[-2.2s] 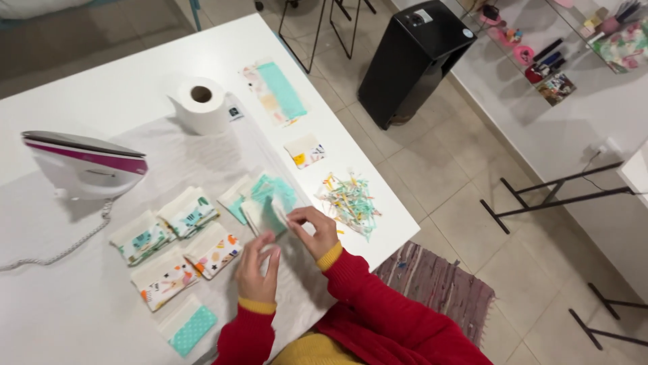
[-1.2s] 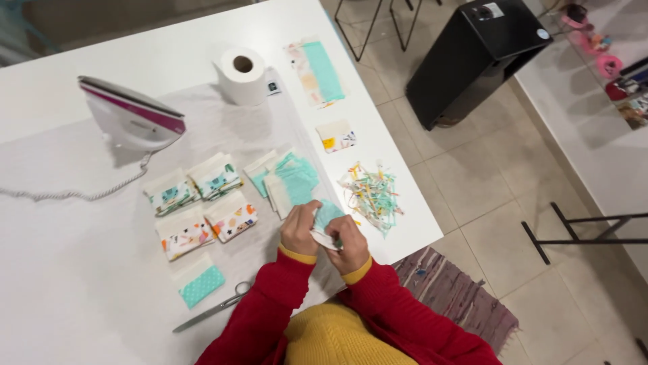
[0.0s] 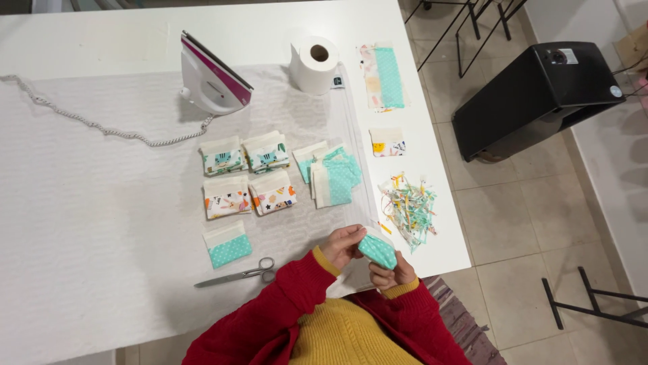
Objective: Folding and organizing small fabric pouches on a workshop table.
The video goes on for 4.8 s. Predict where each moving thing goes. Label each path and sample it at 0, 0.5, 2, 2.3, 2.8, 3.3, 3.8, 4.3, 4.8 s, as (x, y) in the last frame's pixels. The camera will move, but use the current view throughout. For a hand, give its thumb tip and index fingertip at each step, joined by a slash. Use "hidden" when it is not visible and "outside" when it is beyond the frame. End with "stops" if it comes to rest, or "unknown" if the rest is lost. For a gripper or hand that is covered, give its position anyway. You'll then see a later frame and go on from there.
teal polka-dot fabric pouch: (378, 249) (377, 252) (366, 238) (368, 240) (369, 240) (372, 231) (364, 236) (354, 224) (354, 220)
left hand: (363, 231)/(369, 236) (359, 229)/(367, 241) (347, 220)/(354, 235) (348, 220)/(357, 235) (350, 222)/(358, 236) (370, 238)/(370, 224) (357, 229)/(357, 223) (336, 208)/(341, 207) (341, 204)/(338, 190)
right hand: (401, 251)/(381, 250) (397, 248)/(382, 263) (389, 245)/(376, 247) (390, 239)/(378, 252) (389, 245)/(379, 249) (390, 225)/(375, 220) (382, 230)/(382, 226) (354, 241)/(362, 227) (371, 236)/(369, 231)

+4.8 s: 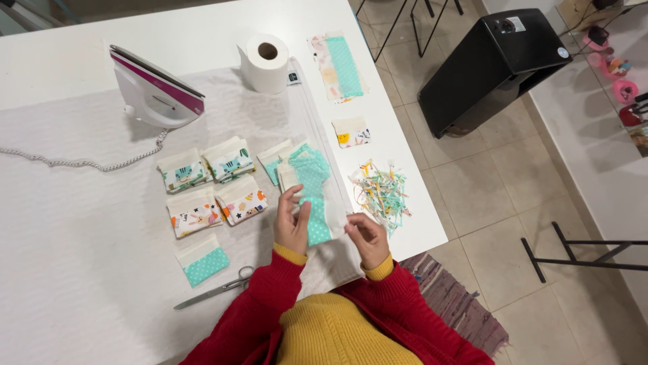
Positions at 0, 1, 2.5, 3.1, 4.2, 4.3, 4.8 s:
teal polka-dot fabric pouch: (323, 219) (314, 227) (198, 247) (205, 254) stops
teal polka-dot fabric pouch: (302, 176) (302, 176) (302, 176) (298, 168) (333, 202) (333, 202) (329, 212)
left hand: (309, 205)/(304, 192) (291, 218)/(293, 206) (207, 260)/(190, 238) (247, 274)/(241, 258) (330, 209)/(333, 205) (328, 209)/(331, 205) (320, 215)/(320, 201)
right hand: (345, 231)/(342, 226) (323, 246)/(327, 208) (204, 231)/(217, 228) (283, 192)/(290, 188) (334, 222)/(343, 211) (341, 216)/(345, 210) (334, 222)/(334, 214)

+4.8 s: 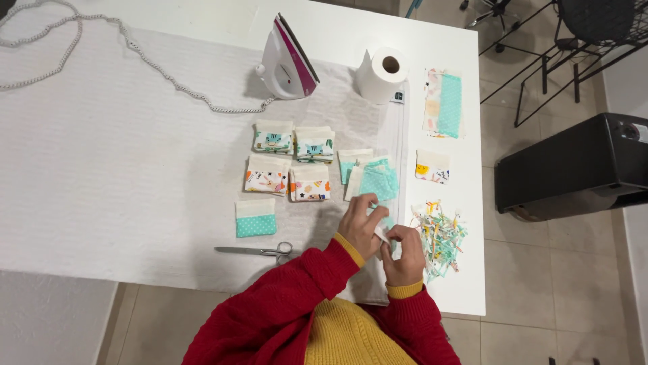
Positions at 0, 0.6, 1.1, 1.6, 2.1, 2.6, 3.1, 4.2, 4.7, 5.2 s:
teal polka-dot fabric pouch: (384, 229) (387, 237) (389, 242) (395, 242) (393, 248) (388, 253) (378, 242) (371, 260) (361, 260) (347, 265)
left hand: (376, 228)/(383, 214) (384, 226)/(386, 221) (379, 232)/(383, 241) (374, 225)/(380, 246) (373, 230)/(378, 245) (372, 234)/(374, 250) (380, 253)/(378, 239) (381, 253)/(387, 239) (371, 237)/(373, 233) (356, 241)/(358, 238)
right hand: (386, 240)/(392, 232) (391, 238)/(398, 232) (396, 245)/(396, 233) (418, 237)/(404, 245) (406, 237)/(402, 247) (404, 236)/(393, 253) (387, 249)/(383, 237) (387, 254)/(399, 242) (380, 265)/(383, 258) (375, 277)/(379, 273)

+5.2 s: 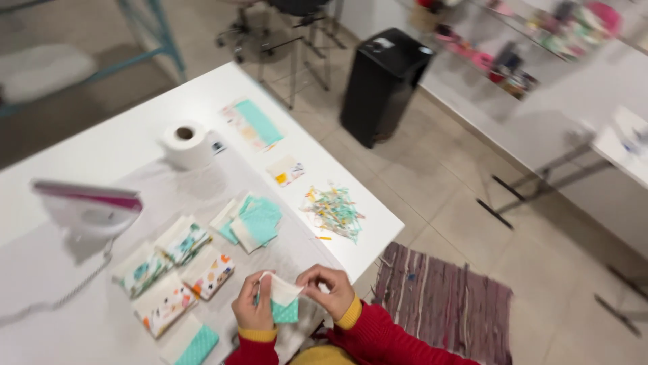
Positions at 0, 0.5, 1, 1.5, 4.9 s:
teal polka-dot fabric pouch: (282, 299) (327, 309) (344, 299) (365, 303) outside
left hand: (269, 277)/(269, 273) (349, 287)/(349, 283) (383, 295)/(386, 289) (400, 302)/(402, 299) unknown
right hand: (302, 288)/(302, 282) (361, 324)/(364, 314) (386, 349)/(389, 348) (402, 356)/(404, 351) outside

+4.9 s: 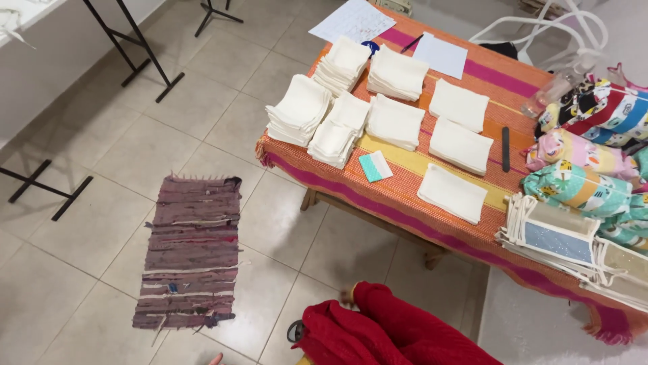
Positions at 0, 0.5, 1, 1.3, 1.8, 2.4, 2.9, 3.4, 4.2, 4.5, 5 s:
teal polka-dot fabric pouch: (376, 166) (378, 164) (349, 151) (254, 293) outside outside outside outside stops
right hand: (339, 297)/(338, 296) (386, 166)/(403, 162) (344, 165)/(351, 161) (245, 306)/(236, 298) outside outside outside outside outside outside outside

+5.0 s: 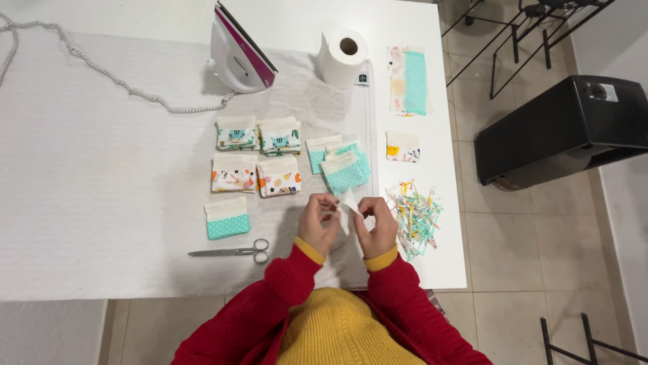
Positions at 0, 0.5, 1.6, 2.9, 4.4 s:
teal polka-dot fabric pouch: (347, 209) (340, 213) (345, 237) (348, 257) (340, 241)
left hand: (342, 214)/(336, 202) (341, 207)/(327, 209) (328, 222)/(337, 242) (344, 238)/(345, 228) (337, 228)/(339, 223)
right hand: (354, 214)/(361, 210) (342, 227)/(348, 217) (362, 238)/(347, 237) (377, 232)/(351, 248) (351, 243)/(353, 222)

